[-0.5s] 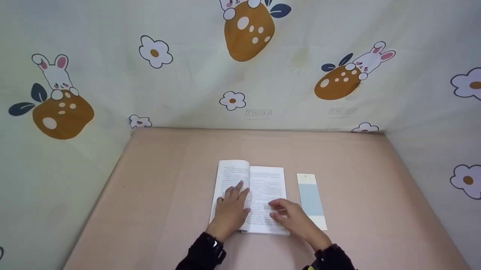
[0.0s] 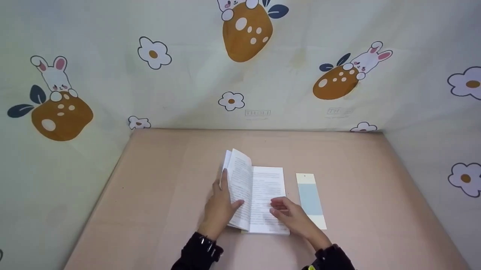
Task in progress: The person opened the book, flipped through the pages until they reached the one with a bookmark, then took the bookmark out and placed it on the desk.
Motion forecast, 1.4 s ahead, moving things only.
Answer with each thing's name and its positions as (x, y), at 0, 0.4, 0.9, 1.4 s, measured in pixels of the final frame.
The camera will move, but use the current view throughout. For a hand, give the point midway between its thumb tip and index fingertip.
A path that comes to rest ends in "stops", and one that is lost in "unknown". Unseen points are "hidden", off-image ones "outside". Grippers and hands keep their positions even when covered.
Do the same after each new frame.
paperback book with yellow and white cover: (254, 197) (264, 196) stops
left hand: (231, 188) (257, 195) (277, 220) (266, 225)
right hand: (268, 207) (275, 198) (283, 198) (281, 207)

